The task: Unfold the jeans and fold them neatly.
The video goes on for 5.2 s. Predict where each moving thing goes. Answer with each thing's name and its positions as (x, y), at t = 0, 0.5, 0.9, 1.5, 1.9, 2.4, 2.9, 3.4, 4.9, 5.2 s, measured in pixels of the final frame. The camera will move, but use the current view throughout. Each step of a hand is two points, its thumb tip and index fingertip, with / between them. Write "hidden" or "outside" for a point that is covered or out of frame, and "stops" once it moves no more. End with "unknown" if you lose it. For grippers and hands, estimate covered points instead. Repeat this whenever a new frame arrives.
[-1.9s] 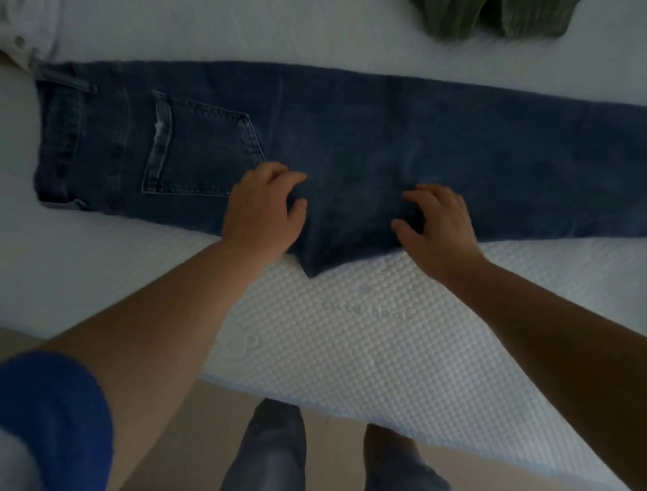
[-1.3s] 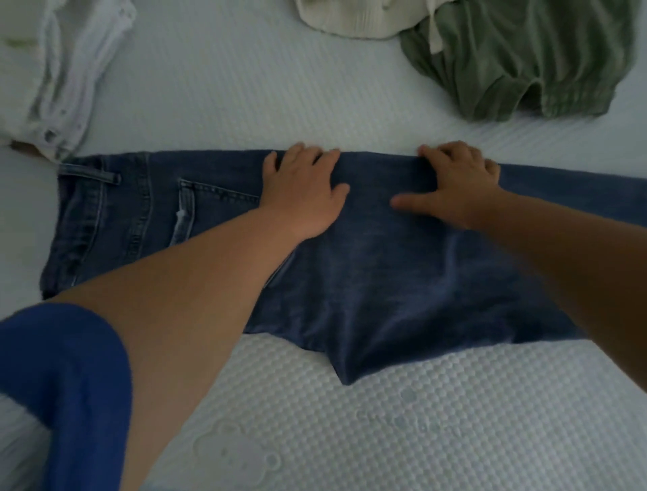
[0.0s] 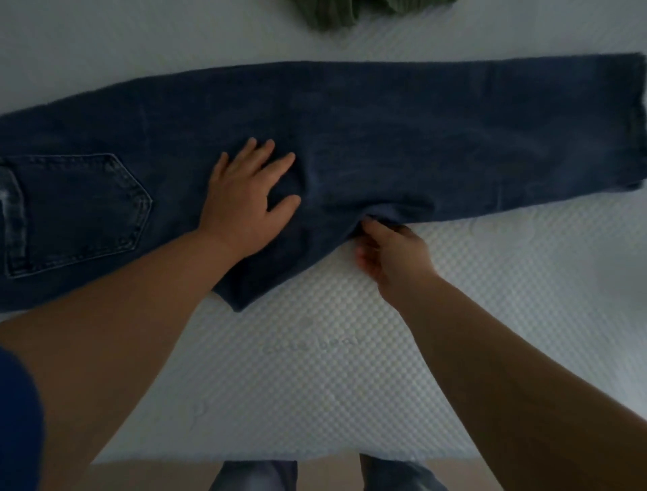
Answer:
blue jeans: (313, 157) (328, 164) (295, 173) (295, 173) (219, 178) (224, 175) (187, 177) (132, 192) (320, 164) (344, 161)
left hand: (297, 192)/(289, 146) (304, 206)/(290, 144) (328, 279)/(340, 221) (227, 308)/(232, 253) (202, 238)/(203, 239) (218, 197)/(218, 218) (15, 296)/(27, 319) outside (266, 260)/(242, 220) (284, 248)/(261, 225)
right hand: (361, 216)/(360, 222) (373, 250)/(371, 245) (382, 241)/(390, 198) (372, 265)/(372, 213) (254, 253)/(266, 231) (252, 215)/(262, 213) (185, 254)/(212, 201) (166, 253)/(193, 200) (335, 265)/(331, 238) (505, 201)/(483, 213)

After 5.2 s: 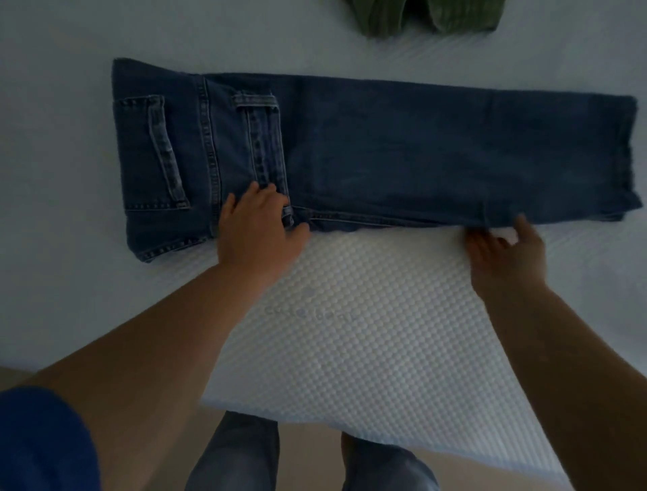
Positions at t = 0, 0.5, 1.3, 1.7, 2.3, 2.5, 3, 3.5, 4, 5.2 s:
blue jeans: (369, 152) (371, 154) (296, 133) (307, 149) (369, 181) (371, 175) (394, 182) (312, 148) (307, 135) (328, 157)
left hand: (302, 220)/(284, 197) (375, 229)/(368, 195) (371, 144)/(354, 149) (323, 152)/(327, 138) (468, 102)/(446, 93) (474, 91)/(462, 90) (480, 105)/(472, 76) (423, 193)/(420, 138) (373, 142)/(371, 137) (334, 160)/(343, 144)
right hand: (507, 212)/(486, 223) (554, 196)/(542, 195) (400, 224)/(405, 188) (454, 221)/(452, 203) (456, 223)/(469, 219) (467, 219)/(476, 222) (470, 229)/(472, 243) (471, 238)/(459, 233) (477, 223)/(474, 211) (466, 235)/(459, 197)

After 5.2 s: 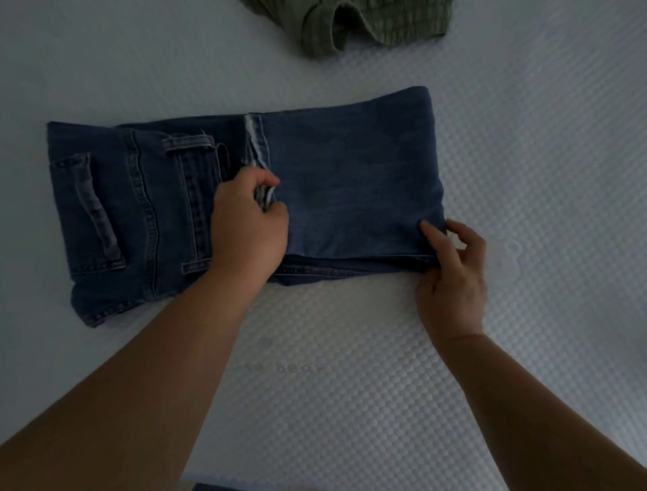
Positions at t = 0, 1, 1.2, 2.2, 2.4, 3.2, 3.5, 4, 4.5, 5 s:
blue jeans: (273, 192) (267, 202) (255, 206) (111, 157) (152, 205) (169, 240) (204, 224) (98, 229) (98, 229) (43, 288)
left hand: (274, 197)/(279, 179) (417, 252)/(403, 159) (374, 259)/(354, 176) outside/(64, 159) (77, 222)/(83, 214) (168, 147)/(172, 114) (248, 109)/(246, 113) (199, 152)/(198, 119) (108, 228)/(54, 166) outside/(27, 282)
right hand: (437, 264)/(423, 222) (435, 293)/(445, 295) (436, 298)/(435, 300) outside/(5, 170) (29, 309)/(44, 272) (234, 298)/(229, 254) (240, 296)/(242, 285) (259, 316)/(251, 294) (185, 283)/(226, 241) (111, 320)/(159, 286)

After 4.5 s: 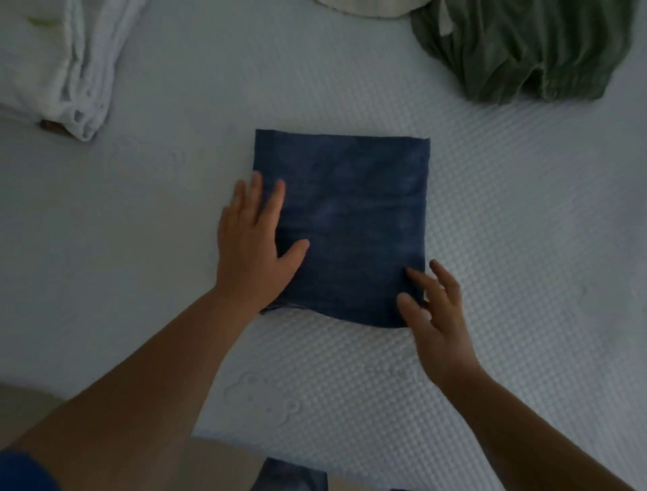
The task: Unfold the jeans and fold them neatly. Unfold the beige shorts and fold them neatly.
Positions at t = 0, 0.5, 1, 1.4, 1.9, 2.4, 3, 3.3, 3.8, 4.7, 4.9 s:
blue jeans: (339, 228) (338, 288) outside outside outside outside outside stops
beige shorts: (369, 7) (369, 7) (369, 7) (369, 7) (369, 7) (369, 7) (369, 7) (369, 7) (369, 7) outside outside
left hand: (309, 233)/(276, 174) (270, 288)/(267, 275) unknown
right hand: (400, 294)/(409, 258) (414, 325)/(415, 297) outside unknown

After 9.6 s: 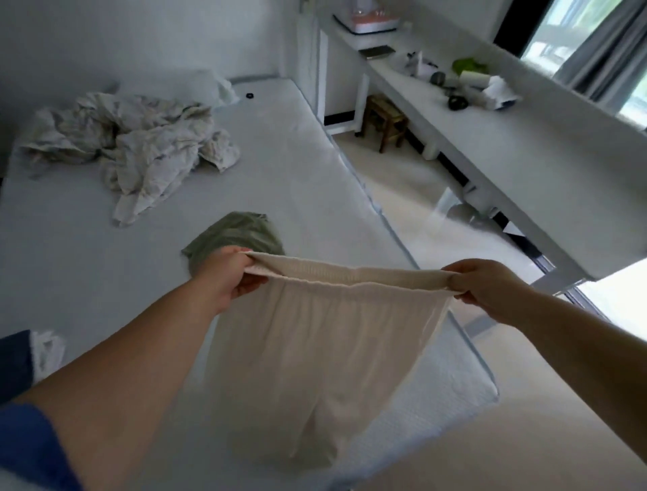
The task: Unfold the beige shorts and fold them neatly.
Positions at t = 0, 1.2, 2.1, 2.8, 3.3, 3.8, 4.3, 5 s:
beige shorts: (323, 349) (281, 363) (237, 376) (252, 399) (239, 423) (240, 426) (251, 428) (251, 412)
left hand: (257, 258)/(265, 250) (177, 370)/(177, 363) (141, 431)/(141, 425) outside/(156, 490) outside outside outside outside
right hand: (449, 282)/(442, 273) (247, 468)/(246, 463) (198, 479)/(204, 473) (282, 467)/(283, 455) outside (328, 457)/(345, 440) (341, 452)/(345, 454) outside/(365, 484)

